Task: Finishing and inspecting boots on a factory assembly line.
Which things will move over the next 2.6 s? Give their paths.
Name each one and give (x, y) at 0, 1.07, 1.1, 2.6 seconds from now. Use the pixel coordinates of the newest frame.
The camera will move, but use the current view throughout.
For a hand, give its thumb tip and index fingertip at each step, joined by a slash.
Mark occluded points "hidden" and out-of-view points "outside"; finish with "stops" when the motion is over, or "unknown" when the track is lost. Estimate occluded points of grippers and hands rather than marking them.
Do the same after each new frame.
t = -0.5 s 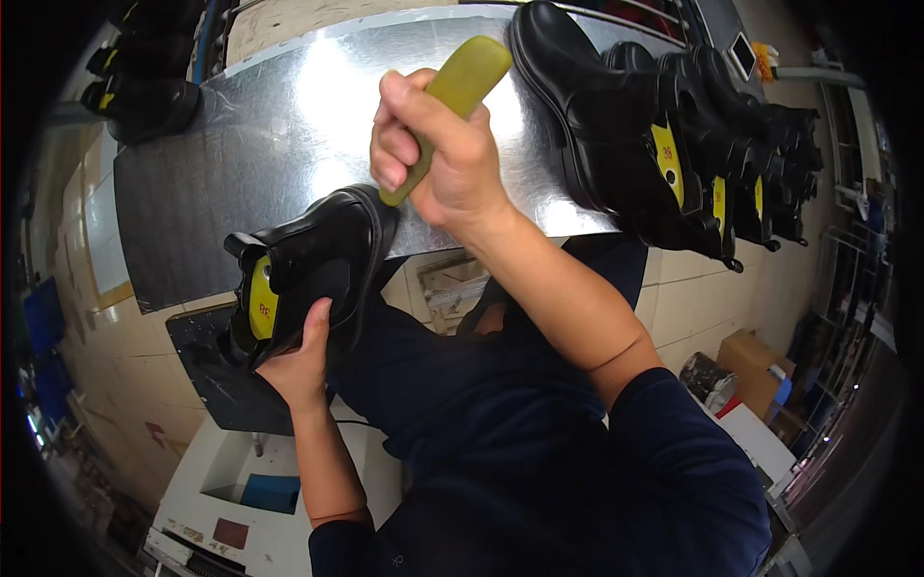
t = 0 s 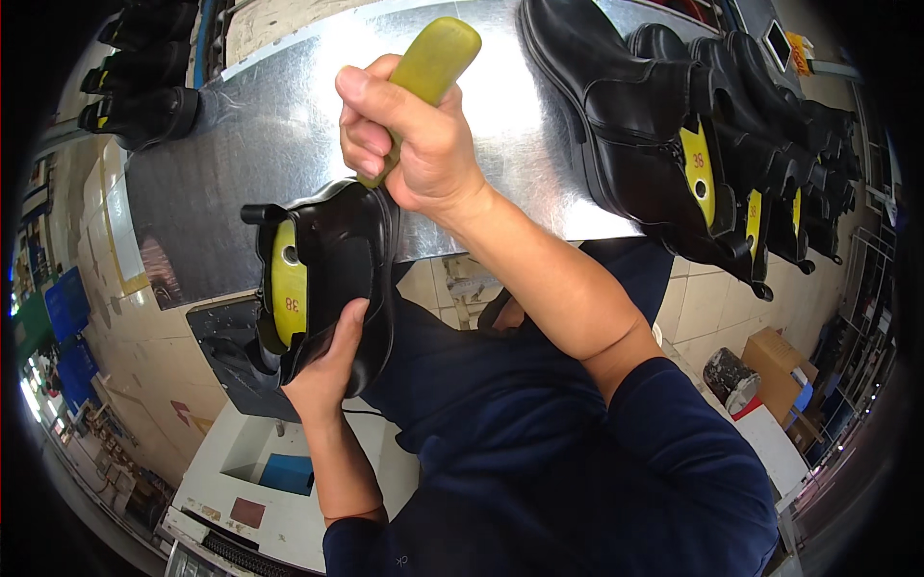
black ankle boot with yellow last: (329, 286) (332, 280) (332, 279) (361, 309)
yellow-green rubbing stick: (417, 95) (415, 91) (421, 88) (286, 182)
left hand: (354, 299)/(300, 273) (363, 299)/(330, 274) (364, 300)/(331, 274) (359, 341)/(360, 315)
right hand: (349, 77)/(356, 114) (362, 72)/(350, 123) (362, 73)/(350, 123) (241, 241)/(263, 233)

